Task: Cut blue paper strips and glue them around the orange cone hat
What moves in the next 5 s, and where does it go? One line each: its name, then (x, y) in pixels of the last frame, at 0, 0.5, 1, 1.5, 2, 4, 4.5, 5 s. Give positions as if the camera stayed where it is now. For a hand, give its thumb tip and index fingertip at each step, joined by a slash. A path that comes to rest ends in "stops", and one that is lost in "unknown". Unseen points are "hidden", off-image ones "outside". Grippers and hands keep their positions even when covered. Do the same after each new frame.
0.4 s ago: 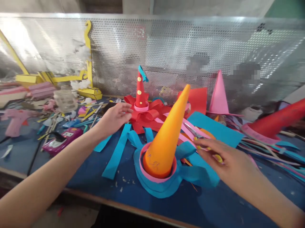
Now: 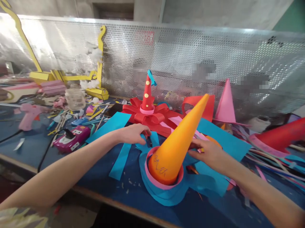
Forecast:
orange cone hat with blue brim: (173, 152) (183, 157) (174, 142) (176, 141) stops
long blue paper strip: (121, 158) (121, 158) (121, 158) (125, 153) outside (200, 200) (202, 201) (206, 210)
left hand: (145, 144)/(151, 137) (143, 142)/(153, 138) (130, 131)/(132, 128) (132, 133)/(132, 126) (176, 178)/(165, 177) (186, 194)/(188, 190) (184, 194)/(188, 190) (182, 201)/(188, 193)
right hand: (186, 149)/(182, 145) (179, 167)/(180, 140) (171, 143)/(172, 126) (217, 161)/(213, 144) (191, 221)/(189, 192) (167, 127)/(164, 129) unknown

